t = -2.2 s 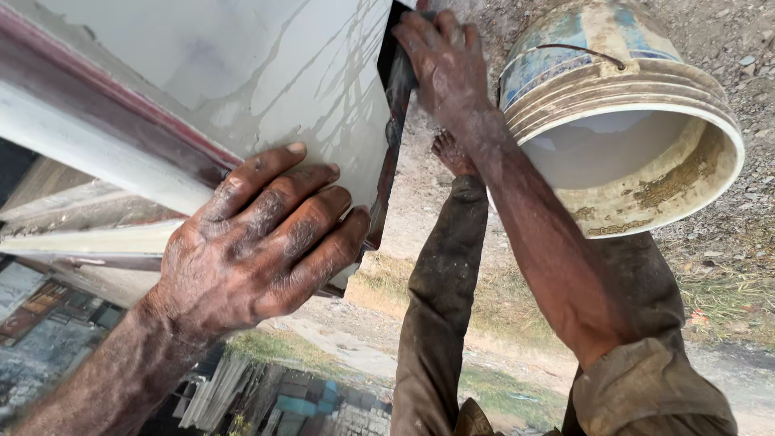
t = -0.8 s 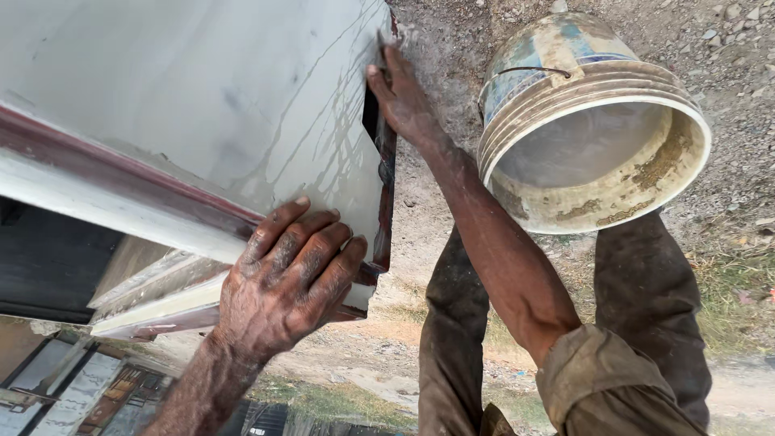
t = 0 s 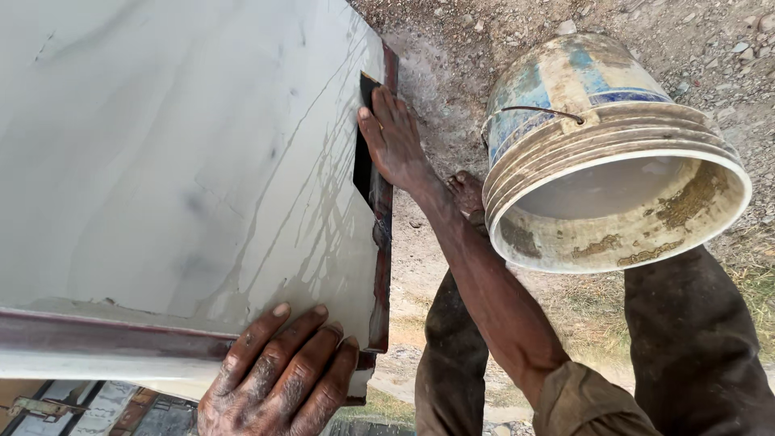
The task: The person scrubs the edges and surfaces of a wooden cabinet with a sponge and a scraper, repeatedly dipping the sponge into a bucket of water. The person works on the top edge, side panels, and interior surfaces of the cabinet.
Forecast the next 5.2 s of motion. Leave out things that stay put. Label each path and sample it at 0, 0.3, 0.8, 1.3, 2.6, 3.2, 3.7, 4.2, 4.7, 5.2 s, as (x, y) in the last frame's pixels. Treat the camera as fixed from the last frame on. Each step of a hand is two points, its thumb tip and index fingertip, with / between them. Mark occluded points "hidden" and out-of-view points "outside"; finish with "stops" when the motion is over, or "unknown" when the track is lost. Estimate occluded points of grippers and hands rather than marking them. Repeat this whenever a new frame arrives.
flat dark rectangular scraper: (371, 93) (373, 93) (373, 17) (378, 52) (369, 79) (378, 83) (383, 92) (373, 81) (439, 95) (379, 63)
left hand: (344, 374)/(350, 340) (342, 371)/(349, 344) (341, 365)/(347, 343) (336, 354)/(340, 348) (333, 351)/(338, 340) (334, 358)/(341, 342) (346, 360)/(351, 332) stops
right hand: (361, 115)/(361, 88) (369, 93)/(368, 74) (363, 65)/(357, 43) (365, 55)/(377, 36) (363, 92)/(360, 58) (371, 105)/(374, 68) (378, 117)/(387, 88) (374, 95)/(382, 67) (434, 143)/(447, 104) (415, 133)/(382, 69)

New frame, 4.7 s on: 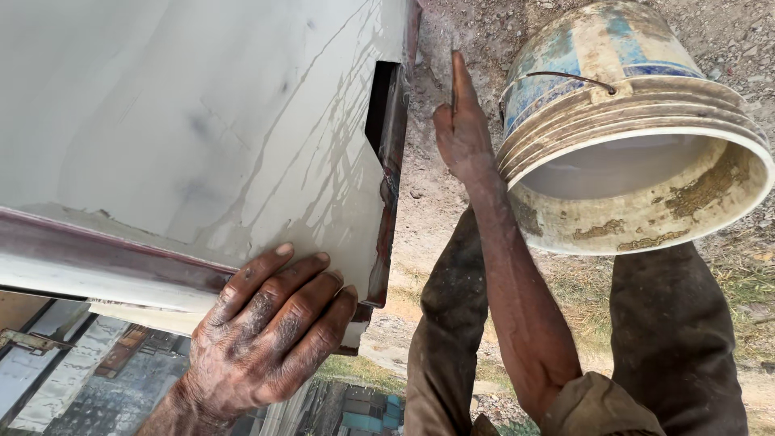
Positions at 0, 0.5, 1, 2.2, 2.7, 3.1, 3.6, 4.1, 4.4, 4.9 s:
flat dark rectangular scraper: (453, 78) (395, 38) (398, 26) outside (384, 61) (386, 72) (396, 146) (470, 228) (615, 179) (632, 166)
small dark sponge: hidden hidden hidden hidden hidden hidden hidden hidden (557, 195) (572, 175)
left hand: (338, 326)/(343, 304) (341, 330)/(352, 299) (341, 332)/(345, 302) (332, 345)/(343, 315) (344, 337)/(350, 299) (339, 329)/(349, 309) (352, 332)/(360, 319) (371, 320)/(378, 317) (577, 186)/(560, 170) (594, 183)/(573, 169)
right hand: (443, 128)/(460, 88) (424, 115)/(397, 45) (428, 88)/(403, 41) (374, 20)/outside (371, 56)/(382, 27) (386, 91)/(394, 57) (408, 215)/(409, 157) (482, 252)/(476, 212) (617, 193)/(623, 162) (637, 165)/(630, 136)

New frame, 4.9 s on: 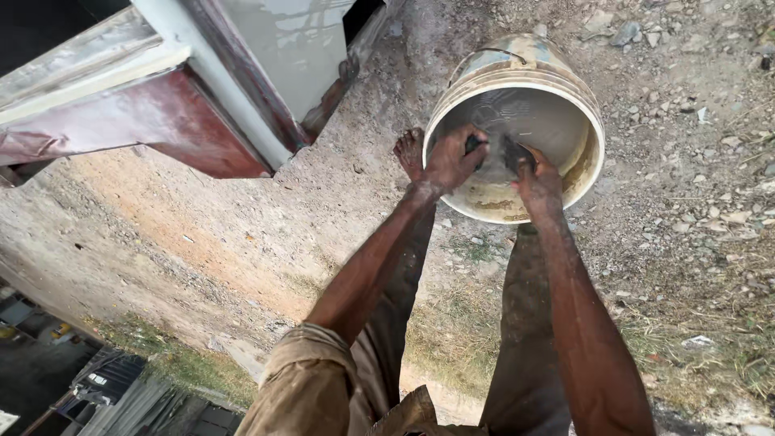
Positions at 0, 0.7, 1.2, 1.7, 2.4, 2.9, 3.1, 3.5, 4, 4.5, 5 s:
dirty white and blue plastic bucket: (515, 131) (515, 131) (515, 131) (515, 131) (515, 131) (515, 131) (515, 131) (515, 131) (515, 131) (472, 106) (308, 41)
flat dark rectangular scraper: (516, 156) (522, 170) (523, 174) (521, 163) (514, 149) (535, 153) (557, 178) (544, 186) (535, 198) (521, 198) (373, 112)
small dark sponge: (473, 144) hidden hidden hidden (392, 107) hidden hidden hidden hidden hidden hidden
left hand: (486, 152)/(476, 141) (384, 31)/outside (388, 13)/outside outside (400, 105)/(401, 99) (505, 148)/(498, 131) (496, 165)/(496, 138) (432, 115)/(435, 117) (431, 178)/(434, 182) (482, 151)/(477, 158) (246, 98)/(279, 98)
right hand: (518, 153)/(519, 136) (522, 181)/(525, 162) (526, 183)/(529, 166) (521, 177)/(527, 161) (523, 159)/(526, 147) (547, 167)/(549, 149) (567, 184)/(576, 178) (553, 192)/(564, 186) (549, 205)/(572, 186) (535, 208)/(561, 192) (382, 127)/(404, 102)

